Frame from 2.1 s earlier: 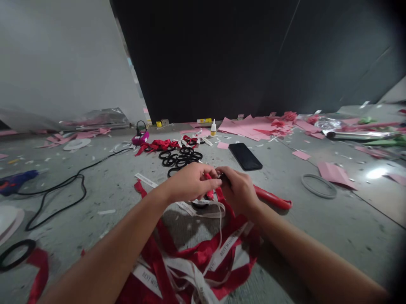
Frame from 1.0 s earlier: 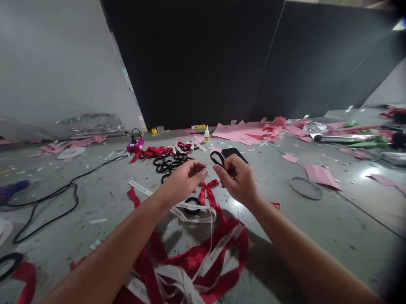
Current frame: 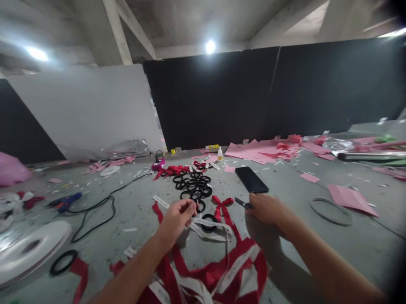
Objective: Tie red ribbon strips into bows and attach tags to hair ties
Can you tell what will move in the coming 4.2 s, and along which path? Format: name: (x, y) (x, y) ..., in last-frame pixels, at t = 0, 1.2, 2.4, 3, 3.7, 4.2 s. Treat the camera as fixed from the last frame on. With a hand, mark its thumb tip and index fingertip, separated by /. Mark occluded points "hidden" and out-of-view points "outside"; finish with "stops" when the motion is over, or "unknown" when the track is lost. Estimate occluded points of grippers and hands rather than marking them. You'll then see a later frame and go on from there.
red utility knife: (247, 205) (231, 199) (210, 230) (210, 229) (211, 231) (214, 229)
black hair tie: (194, 208) hidden (200, 232) (200, 230) stops
right hand: (250, 210)/(254, 208) (227, 205)/(228, 195) (212, 236)/(206, 227) stops

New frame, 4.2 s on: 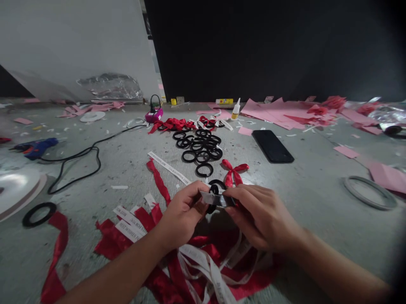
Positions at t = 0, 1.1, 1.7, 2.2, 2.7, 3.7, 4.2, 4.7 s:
red utility knife: (228, 201) (230, 203) (232, 199) (231, 202) (235, 194) (239, 205) (238, 204) (239, 208)
black hair tie: (213, 201) (212, 202) (213, 200) (215, 205) (208, 200) (215, 202) (217, 191) (209, 206)
left hand: (216, 198)/(210, 205) (214, 198)/(210, 207) (211, 199)/(208, 207) (214, 201)/(209, 207) (210, 190)/(205, 199) (223, 203)/(216, 208) (223, 208)/(215, 189) (224, 208)/(223, 202)
right hand: (230, 211)/(223, 200) (234, 212)/(226, 203) (236, 211)/(227, 203) (236, 212)/(227, 203) (237, 203)/(233, 194) (231, 206)/(222, 202) (232, 206)/(223, 199) (232, 210)/(224, 205)

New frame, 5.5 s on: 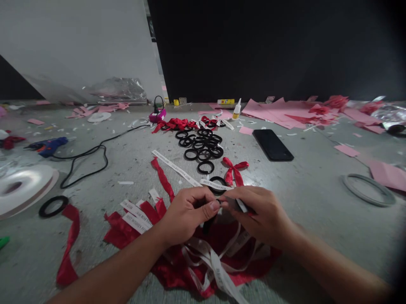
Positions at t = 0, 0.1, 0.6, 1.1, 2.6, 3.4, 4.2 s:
red utility knife: (244, 207) (244, 207) (239, 201) (229, 204) (229, 209) stops
black hair tie: (210, 211) (210, 211) (206, 215) (201, 213) (201, 217) stops
left hand: (224, 204)/(216, 214) (224, 203)/(216, 214) (220, 196)/(215, 209) (217, 193)/(207, 208) (217, 199)/(206, 215) stops
right hand: (228, 206)/(221, 202) (229, 206)/(222, 203) (231, 200)/(224, 197) (224, 212)/(224, 206) (227, 217)/(234, 215) (227, 219)/(236, 217) (227, 214)/(237, 214)

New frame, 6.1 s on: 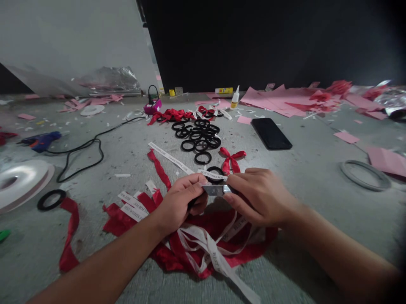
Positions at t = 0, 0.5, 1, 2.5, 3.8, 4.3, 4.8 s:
red utility knife: (228, 191) (227, 189) (227, 188) (236, 172) (280, 166) (323, 199) (372, 236)
black hair tie: (196, 198) (197, 198) (197, 185) (196, 182) (195, 179) (193, 172) (200, 182)
left hand: (208, 180)/(202, 192) (208, 180)/(205, 191) (208, 182)/(211, 184) (208, 178)/(209, 182) (202, 170)/(204, 177) (199, 169)/(202, 165) (199, 170)/(199, 167)
right hand: (225, 196)/(235, 198) (223, 196)/(233, 198) (222, 196)/(233, 198) (234, 178)/(244, 183) (256, 160)/(257, 169) unknown

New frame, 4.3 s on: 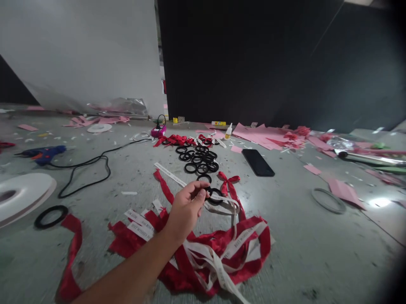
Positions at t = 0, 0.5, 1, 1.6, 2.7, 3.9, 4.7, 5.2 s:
red utility knife: (297, 214) (330, 242) (286, 199) stops
black hair tie: (202, 192) (209, 201) (219, 202) (219, 192) (212, 197) (215, 206) (200, 195) (216, 200)
left hand: (208, 189)/(209, 186) (209, 190)/(206, 188) (221, 204)/(219, 196) (198, 182)/(188, 177) (195, 180)/(192, 181) (212, 188)/(207, 189) (173, 165)/(162, 174) (210, 195)/(201, 186)

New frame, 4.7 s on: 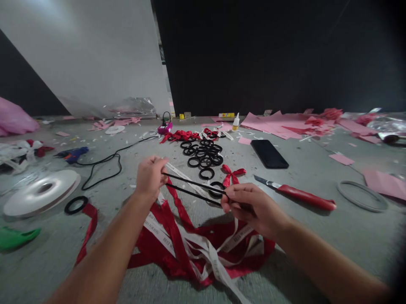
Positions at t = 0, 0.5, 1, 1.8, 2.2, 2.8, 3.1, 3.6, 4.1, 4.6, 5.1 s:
black hair tie: (194, 187) (210, 192) (205, 188) (189, 129) (181, 135) (185, 136) (184, 135) (203, 139) (198, 138) (199, 137) (195, 139)
left hand: (170, 159)/(160, 168) (202, 187)/(196, 179) (203, 182)/(201, 181) (185, 127)/(189, 126) (174, 139)/(179, 135) (178, 138)/(183, 136) (179, 137)/(183, 135) (204, 141)/(208, 144) (199, 136)/(200, 143) (193, 140)/(181, 148) (196, 143)/(192, 150)
right hand: (226, 193)/(229, 204) (220, 192)/(219, 199) (218, 198)/(213, 194) (237, 182)/(229, 179) (215, 143)/(213, 145) (216, 154)/(214, 153) (222, 141)/(215, 140) (211, 138)/(208, 137) (204, 136)/(205, 139) (211, 145)/(212, 145) (198, 142)/(197, 144)

